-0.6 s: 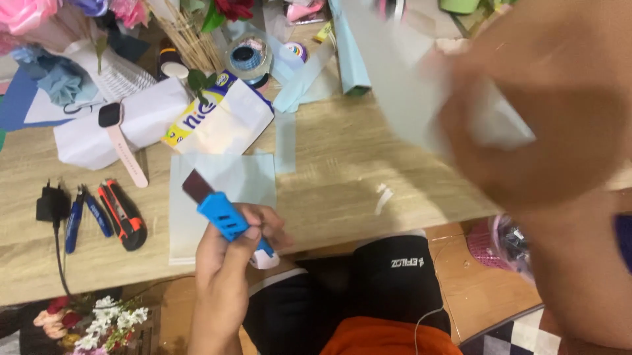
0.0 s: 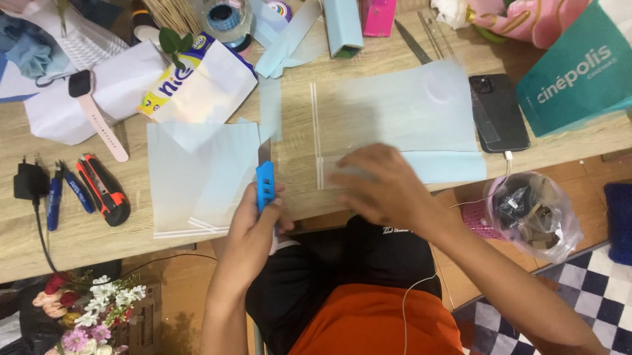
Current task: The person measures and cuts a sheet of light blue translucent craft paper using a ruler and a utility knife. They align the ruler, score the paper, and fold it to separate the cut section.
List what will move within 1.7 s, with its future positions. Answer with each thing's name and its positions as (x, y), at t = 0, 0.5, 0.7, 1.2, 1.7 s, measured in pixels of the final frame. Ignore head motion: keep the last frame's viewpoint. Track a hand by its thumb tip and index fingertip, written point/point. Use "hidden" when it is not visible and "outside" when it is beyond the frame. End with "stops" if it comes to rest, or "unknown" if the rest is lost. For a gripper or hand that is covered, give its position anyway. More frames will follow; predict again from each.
blue utility knife: (266, 187) (302, 183) (305, 179) (288, 180) (271, 217)
long translucent light blue paper sheet: (397, 126) (396, 136) (393, 133) (352, 70) (344, 86)
left hand: (276, 199)/(283, 195) (317, 189)/(303, 201) (318, 188)/(301, 198) (291, 190)/(280, 180) (277, 231)/(267, 205)
right hand: (344, 188)/(340, 179) (386, 103)/(384, 67) (388, 87)/(388, 84) (349, 21)/(337, 0) (318, 159)/(305, 140)

